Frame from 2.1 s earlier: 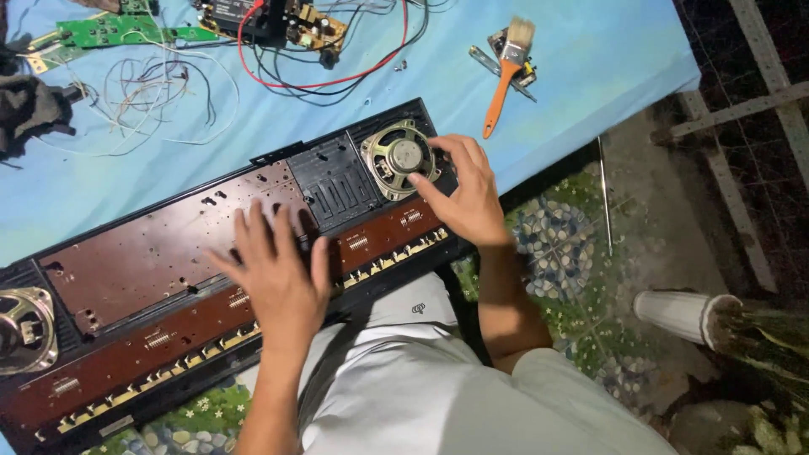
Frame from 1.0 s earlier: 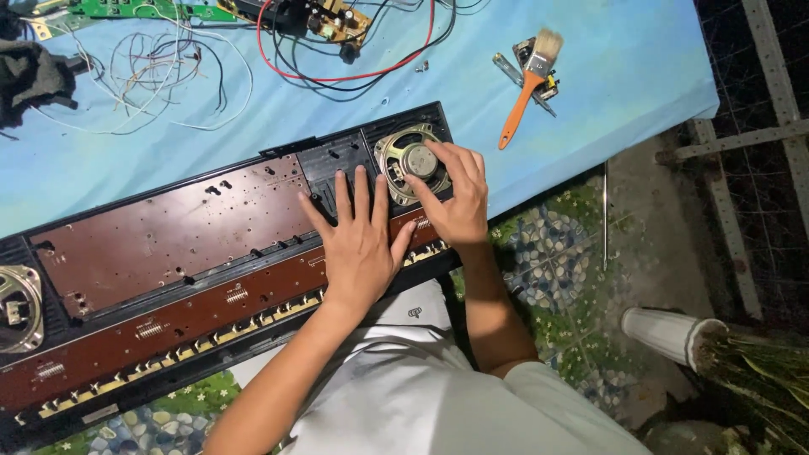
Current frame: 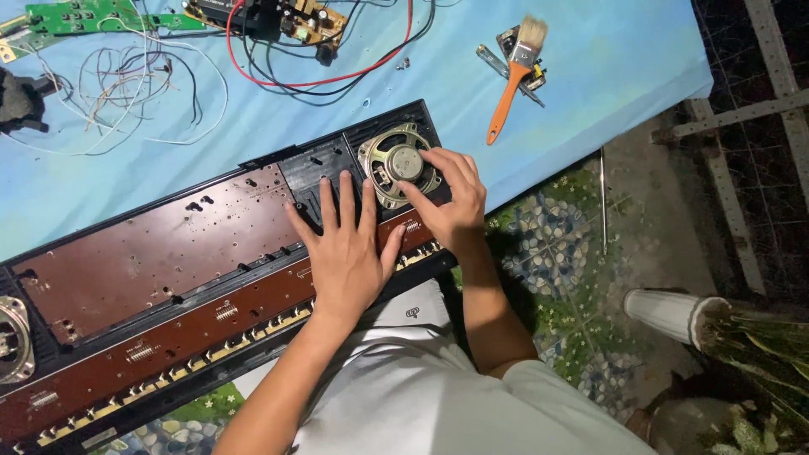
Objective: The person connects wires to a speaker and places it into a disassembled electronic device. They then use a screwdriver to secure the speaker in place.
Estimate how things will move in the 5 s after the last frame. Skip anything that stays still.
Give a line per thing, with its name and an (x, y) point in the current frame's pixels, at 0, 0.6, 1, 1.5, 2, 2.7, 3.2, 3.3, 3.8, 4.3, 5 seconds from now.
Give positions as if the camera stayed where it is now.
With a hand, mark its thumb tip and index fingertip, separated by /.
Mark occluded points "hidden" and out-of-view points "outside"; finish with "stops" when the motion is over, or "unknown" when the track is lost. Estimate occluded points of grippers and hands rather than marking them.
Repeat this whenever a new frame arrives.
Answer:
small metal screw: hidden hidden hidden hidden hidden hidden hidden hidden hidden (411, 95) (405, 119)
right hand: (401, 184)/(422, 155) (401, 178)/(419, 148) (404, 174)/(421, 144) (404, 175)/(420, 143) (397, 175)/(417, 138) (420, 157)/(431, 123) (415, 68)/(416, 58) (411, 63)/(412, 55) (407, 61)/(413, 61) (412, 84)/(416, 85) (413, 113)/(418, 118)

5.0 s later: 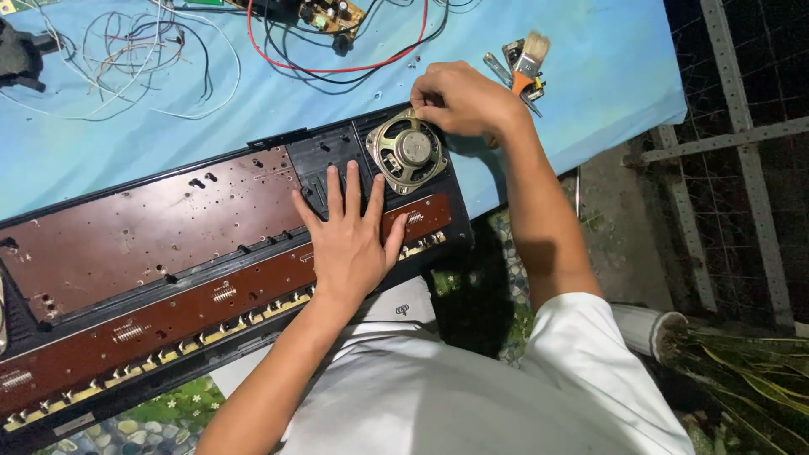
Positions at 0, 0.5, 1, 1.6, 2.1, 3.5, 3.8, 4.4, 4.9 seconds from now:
clear-handled screwdriver: (506, 77) (506, 77) (506, 77) (506, 77) (510, 70) (444, 69) (438, 70) (434, 71) (428, 67)
right hand: (420, 110)/(425, 115) (428, 100)/(424, 110) (423, 103)/(424, 109) (414, 108)/(421, 108) (487, 74)/(492, 62) (443, 71)/(459, 28) (441, 75)/(452, 30) (436, 75)/(446, 31) (429, 69)/(444, 24)

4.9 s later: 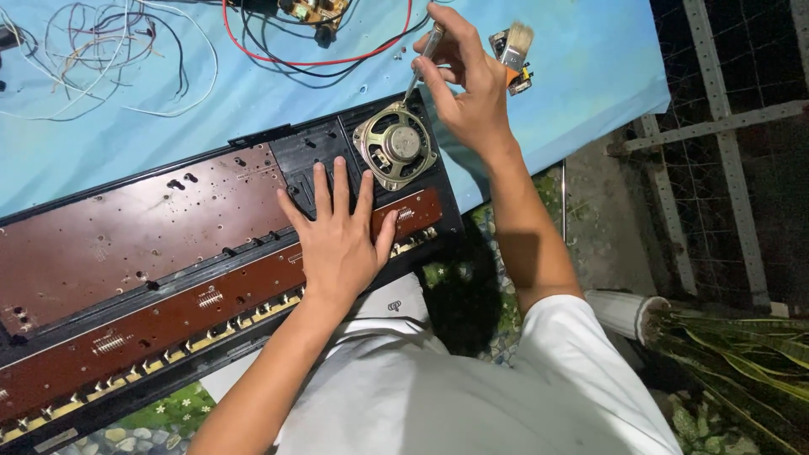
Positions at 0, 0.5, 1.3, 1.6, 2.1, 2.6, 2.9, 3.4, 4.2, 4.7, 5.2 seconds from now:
clear-handled screwdriver: (426, 57) (419, 59) (439, 67) (456, 62) (427, 95) (420, 97) (420, 91) (432, 80) (434, 81) (431, 81) (426, 85)
left hand: (394, 211)/(370, 171) (394, 212)/(369, 172) (394, 212)/(370, 171) (394, 212)/(369, 170) (395, 211)/(369, 169) (395, 212)/(369, 168) (394, 212)/(370, 170) (401, 191)/(374, 133) (411, 161)/(393, 124) stops
right hand: (419, 60)/(434, 13) (411, 63)/(419, 17) (420, 69)/(446, 42) (443, 61)/(469, 34) (406, 106)/(412, 96) (404, 103)/(410, 102) (410, 100)/(409, 101) (416, 88)/(414, 85) (413, 93)/(414, 94) (410, 95)/(409, 101) (403, 99)/(403, 102)

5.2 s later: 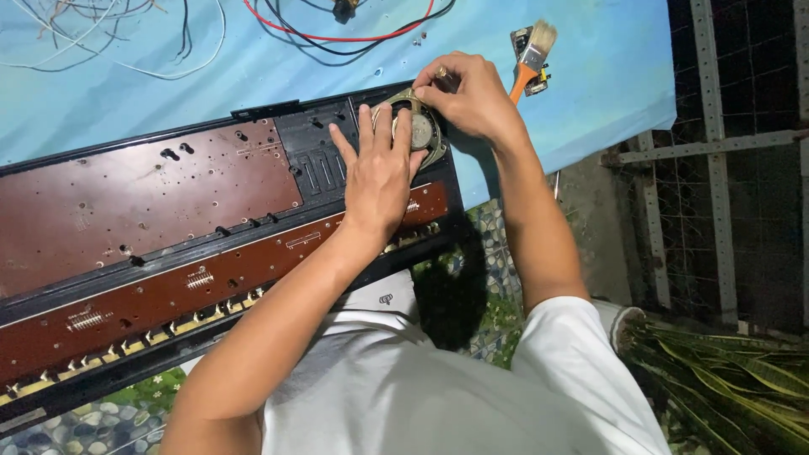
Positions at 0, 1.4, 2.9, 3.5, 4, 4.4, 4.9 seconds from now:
clear-handled screwdriver: (444, 75) (438, 53) (464, 64) (458, 68) stops
right hand: (419, 87)/(418, 90) (420, 90)/(431, 86) (474, 50)/(467, 35) (464, 54)/(458, 40) (459, 55)/(455, 48) (446, 63)/(448, 60) (446, 64)/(449, 61)

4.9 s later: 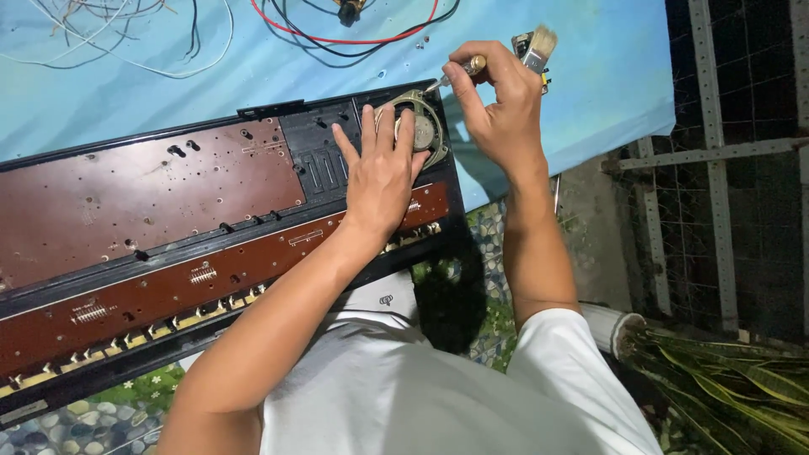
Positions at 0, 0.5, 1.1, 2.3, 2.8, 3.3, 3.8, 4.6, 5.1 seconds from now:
right hand: (450, 65)/(453, 62) (451, 64)/(455, 61) (445, 62)/(448, 31) (442, 62)/(447, 37) (440, 68)/(462, 58) (437, 63)/(459, 56) (440, 70)/(457, 59) (436, 67)/(457, 58) (449, 67)/(467, 57)

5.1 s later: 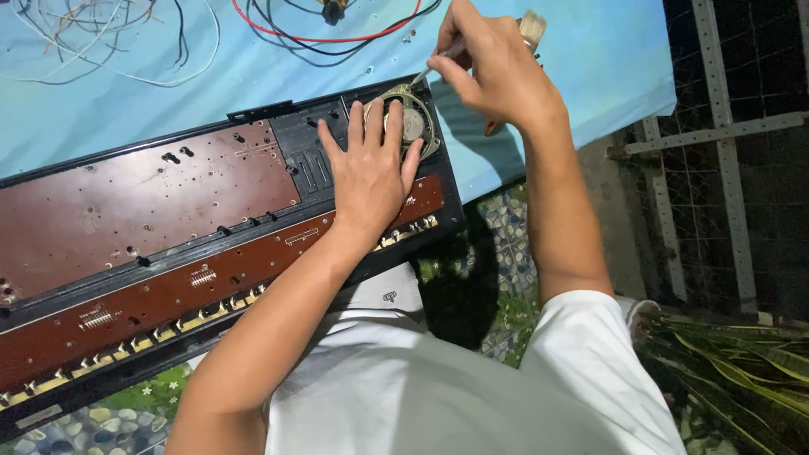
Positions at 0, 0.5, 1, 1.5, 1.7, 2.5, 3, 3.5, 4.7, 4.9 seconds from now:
clear-handled screwdriver: (442, 58) (433, 64) (435, 65) (511, 44) (485, 49) hidden hidden (477, 53) stops
small metal screw: hidden hidden hidden hidden hidden (402, 41) (424, 38) (443, 137) hidden hidden
left hand: (419, 140)/(397, 104) (420, 139)/(397, 104) (419, 140)/(397, 105) (418, 141)/(396, 104) (418, 141)/(396, 103) (419, 140)/(397, 105) (418, 141)/(397, 105) (416, 143)/(405, 97) (430, 222)/(416, 178) (430, 221)/(415, 176)
right hand: (430, 58)/(447, 48) (428, 54)/(448, 46) (420, 53)/(441, 47) (501, 24)/(524, 6) (469, 43)/(485, 3) (401, 38)/(407, 38) (429, 34)/(430, 38) (446, 134)/(445, 138) (362, 114)/(369, 118) (363, 118)/(368, 124)

